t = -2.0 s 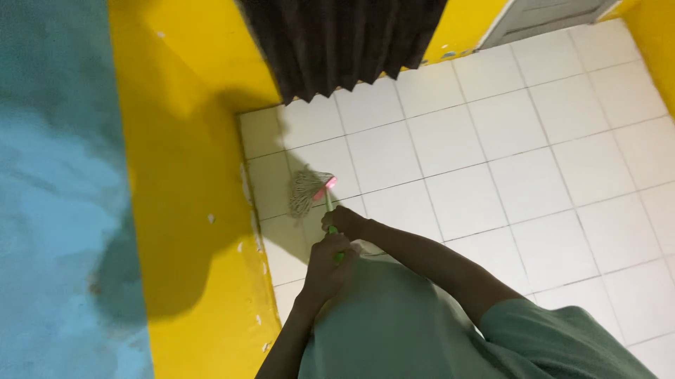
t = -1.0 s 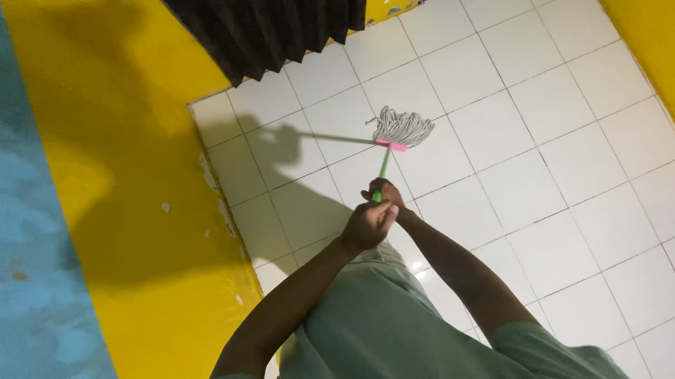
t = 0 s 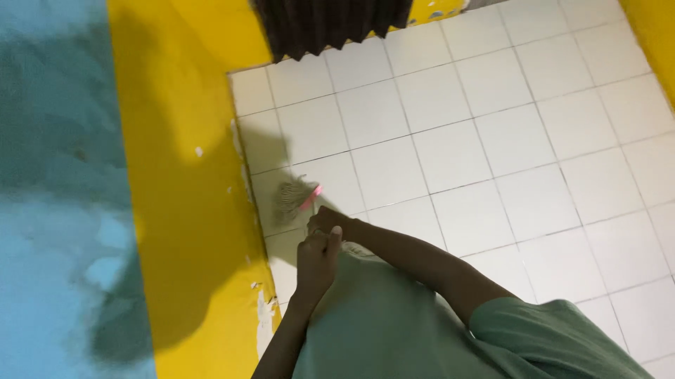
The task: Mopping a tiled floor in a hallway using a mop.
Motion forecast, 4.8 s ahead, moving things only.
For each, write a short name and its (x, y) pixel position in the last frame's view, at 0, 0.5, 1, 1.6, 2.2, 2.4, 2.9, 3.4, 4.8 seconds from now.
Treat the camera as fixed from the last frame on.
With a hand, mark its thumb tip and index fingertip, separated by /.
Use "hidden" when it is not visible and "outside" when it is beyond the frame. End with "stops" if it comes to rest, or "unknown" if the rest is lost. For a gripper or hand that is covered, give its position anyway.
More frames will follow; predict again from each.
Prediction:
string mop with green handle and pink clamp: (311, 199) (482, 170) (474, 208) (296, 296) (411, 311) (491, 304) (557, 348) outside outside
left hand: (338, 230)/(339, 246) (492, 241)/(472, 251) (475, 283)/(457, 297) (348, 368)/outside outside outside outside outside outside
right hand: (324, 220)/(323, 217) (444, 223)/(451, 222) (428, 248)/(433, 249) (321, 335)/(318, 328) (398, 343)/(401, 337) (456, 345)/(462, 342) (485, 370)/(489, 366) outside outside

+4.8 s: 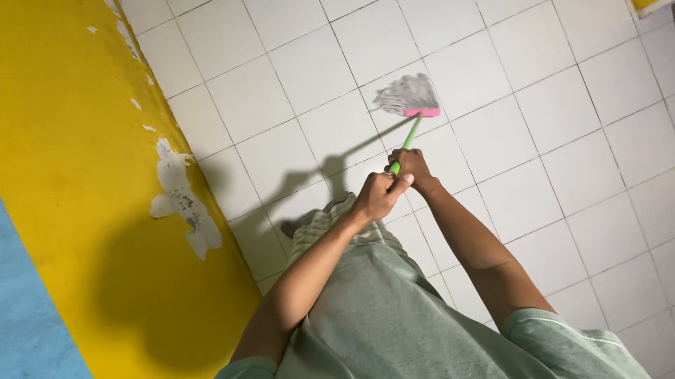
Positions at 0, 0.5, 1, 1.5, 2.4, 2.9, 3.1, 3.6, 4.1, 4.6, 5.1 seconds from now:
string mop with green handle and pink clamp: (419, 118) (373, 190) (241, 302) (310, 313) (476, 309) outside outside outside outside outside outside
left hand: (410, 179)/(388, 201) (350, 253)/(333, 277) (276, 375)/outside outside outside outside outside outside outside outside outside
right hand: (386, 173)/(394, 172) (334, 231)/(344, 228) (261, 337)/(266, 329) (315, 333)/(310, 325) (423, 326)/(430, 323) outside outside outside outside outside outside

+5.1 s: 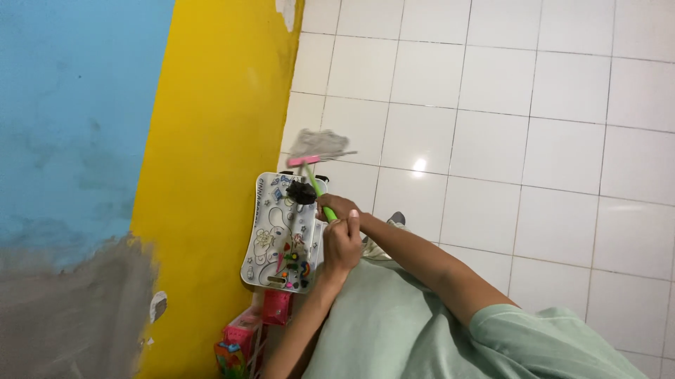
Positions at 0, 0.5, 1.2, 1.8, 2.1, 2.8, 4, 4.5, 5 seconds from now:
string mop with green handle and pink clamp: (306, 166) (367, 171) (485, 244) (424, 301) (517, 339) outside (385, 367) outside outside
left hand: (357, 212)/(354, 234) (409, 218)/(395, 238) (455, 287)/(447, 295) outside outside outside outside outside outside
right hand: (317, 213)/(321, 206) (369, 211)/(374, 208) (426, 253)/(432, 261) (416, 330)/(425, 327) (481, 353)/(486, 350) (471, 362)/(482, 369) outside outside outside

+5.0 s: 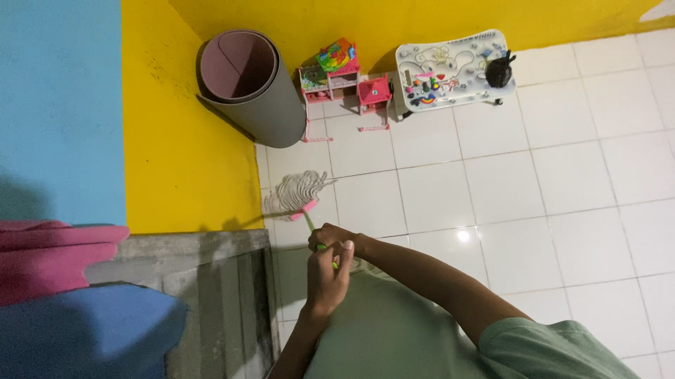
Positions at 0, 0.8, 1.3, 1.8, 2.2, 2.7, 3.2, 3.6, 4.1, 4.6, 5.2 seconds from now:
string mop with green handle and pink clamp: (305, 212) (576, 209) (526, 249) (345, 310) (384, 353) (575, 341) outside outside outside outside outside
left hand: (348, 246)/(343, 266) (593, 278)/(558, 287) (518, 314)/(494, 328) outside outside outside outside outside outside outside outside
right hand: (316, 258)/(321, 251) (518, 247)/(524, 249) (460, 276)/(466, 277) (335, 355)/(342, 350) outside/(378, 377) (512, 371)/(520, 368) outside outside outside outside outside

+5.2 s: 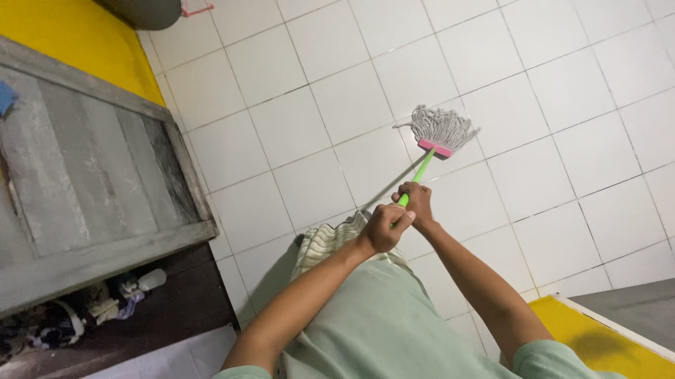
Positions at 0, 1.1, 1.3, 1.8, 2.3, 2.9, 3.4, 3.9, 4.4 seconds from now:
string mop with green handle and pink clamp: (431, 154) (211, 334) (252, 328) (412, 296) (414, 321) outside outside (366, 378) (455, 282)
left hand: (412, 215)/(399, 228) outside outside outside outside outside outside outside outside
right hand: (393, 200)/(401, 201) (252, 356)/(257, 351) (275, 347)/(277, 342) (399, 327)/(406, 325) (389, 342)/(385, 333) outside outside outside/(349, 374) (402, 321)/(403, 308)

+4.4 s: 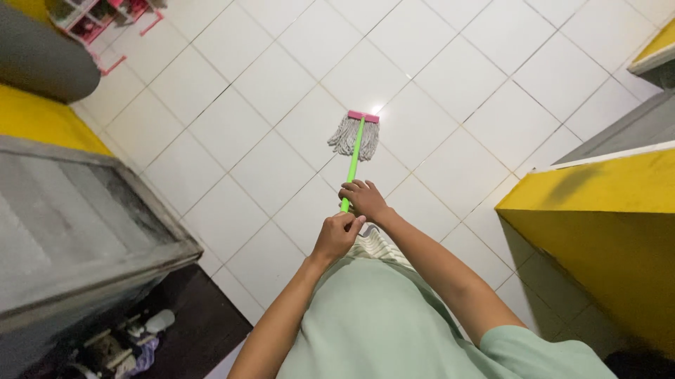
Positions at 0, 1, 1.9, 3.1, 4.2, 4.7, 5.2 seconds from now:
string mop with green handle and pink clamp: (359, 137) outside outside outside outside outside outside
left hand: (363, 218)/(355, 229) (391, 31)/(381, 49) outside outside outside outside outside
right hand: (347, 207)/(342, 196) (376, 65)/(371, 48) outside outside outside outside outside

